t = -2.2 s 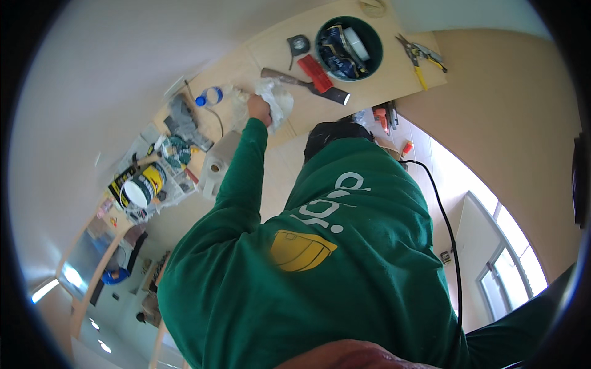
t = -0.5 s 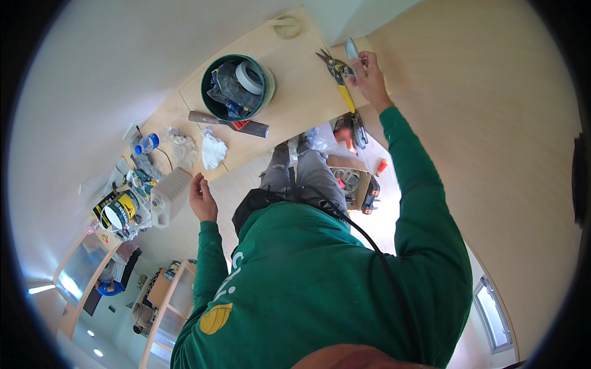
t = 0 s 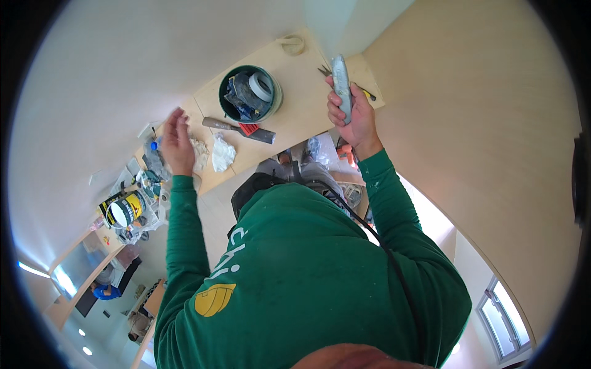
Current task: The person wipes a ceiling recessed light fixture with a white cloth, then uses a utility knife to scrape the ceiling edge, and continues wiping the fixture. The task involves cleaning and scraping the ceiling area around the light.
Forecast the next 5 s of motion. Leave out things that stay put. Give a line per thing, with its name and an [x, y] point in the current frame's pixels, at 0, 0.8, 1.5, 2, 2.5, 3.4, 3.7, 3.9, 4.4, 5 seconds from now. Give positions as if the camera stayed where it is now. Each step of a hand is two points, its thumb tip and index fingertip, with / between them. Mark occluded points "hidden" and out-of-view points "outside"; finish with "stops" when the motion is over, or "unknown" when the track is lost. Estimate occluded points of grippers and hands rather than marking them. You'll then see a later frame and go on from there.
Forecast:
gray utility knife: [342, 88] [380, 30] hidden hidden hidden hidden hidden hidden hidden hidden
right hand: [355, 83]/[328, 80] [358, 31]/[353, 21] unknown

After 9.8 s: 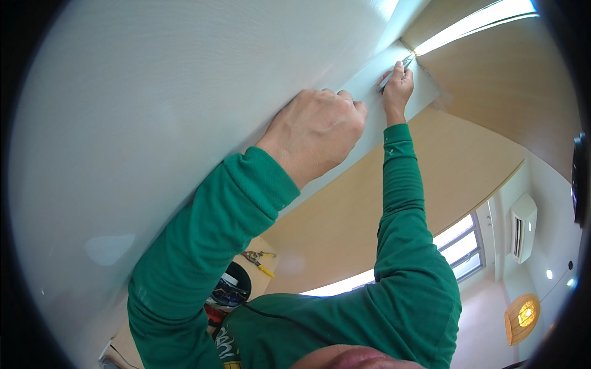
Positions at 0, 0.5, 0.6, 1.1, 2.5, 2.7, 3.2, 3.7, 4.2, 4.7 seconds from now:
right hand: [400, 62]/[392, 69] [401, 62]/[393, 69] [402, 63]/[394, 69] [402, 61]/[394, 67] [404, 63]/[392, 72] [402, 62]/[391, 70] [403, 60]/[393, 68] [404, 62]/[393, 71] [403, 63]/[393, 74] [399, 64]/[399, 81]

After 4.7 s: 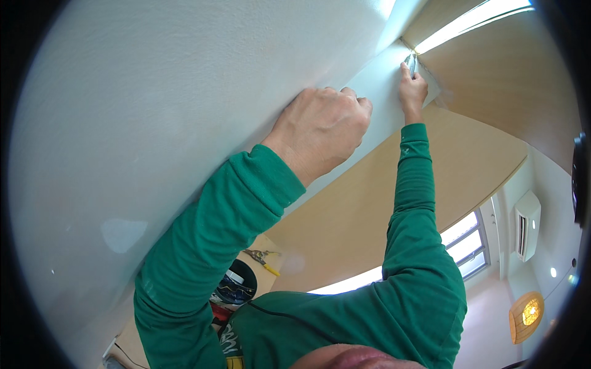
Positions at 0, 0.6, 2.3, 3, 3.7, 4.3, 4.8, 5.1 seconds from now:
gray utility knife: [409, 68] [406, 68] [407, 78] [405, 77] [401, 73] [401, 73] [405, 79] [422, 113]
left hand: [354, 124]/[348, 112] [356, 125]/[350, 113] [356, 130]/[352, 116] [358, 125]/[352, 113] [356, 123]/[352, 112] [358, 121]/[354, 109] [360, 125]/[357, 115] [377, 128]/[381, 118]
right hand: [403, 63]/[404, 80] [403, 62]/[401, 81] [409, 64]/[400, 78] [409, 61]/[399, 73] [409, 61]/[396, 69] [407, 60]/[395, 68] [406, 73]/[397, 83] [417, 109]/[413, 110]

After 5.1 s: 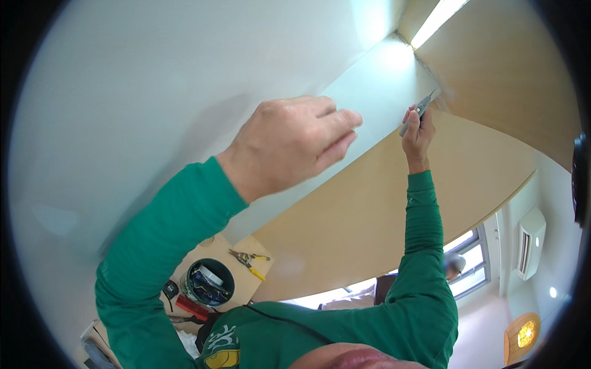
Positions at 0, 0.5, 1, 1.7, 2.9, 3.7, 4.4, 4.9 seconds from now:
left hand: [347, 126]/[352, 114] [394, 60]/[405, 49] [395, 53]/[413, 44] [394, 53]/[412, 44] [418, 41]/[416, 43] [422, 40]/[418, 44] [422, 40]/[419, 46] [414, 42]/[415, 50]
right hand: [412, 108]/[408, 110] [413, 101]/[405, 96] [414, 104]/[407, 97] [414, 102]/[407, 97] [415, 100]/[409, 96] stops

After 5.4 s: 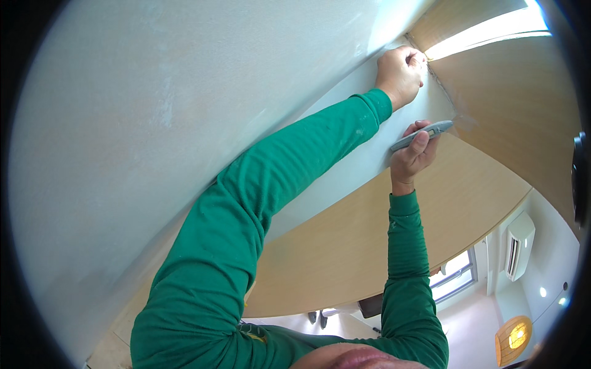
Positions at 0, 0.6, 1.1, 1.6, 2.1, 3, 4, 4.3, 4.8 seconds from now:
left hand: [424, 57]/[429, 62] [424, 62]/[430, 65] [424, 66]/[430, 58] [420, 63]/[425, 59] [425, 67]/[427, 63] [423, 68]/[425, 65] [415, 75]/[419, 58] [411, 77]/[424, 60] [409, 76]/[424, 62]

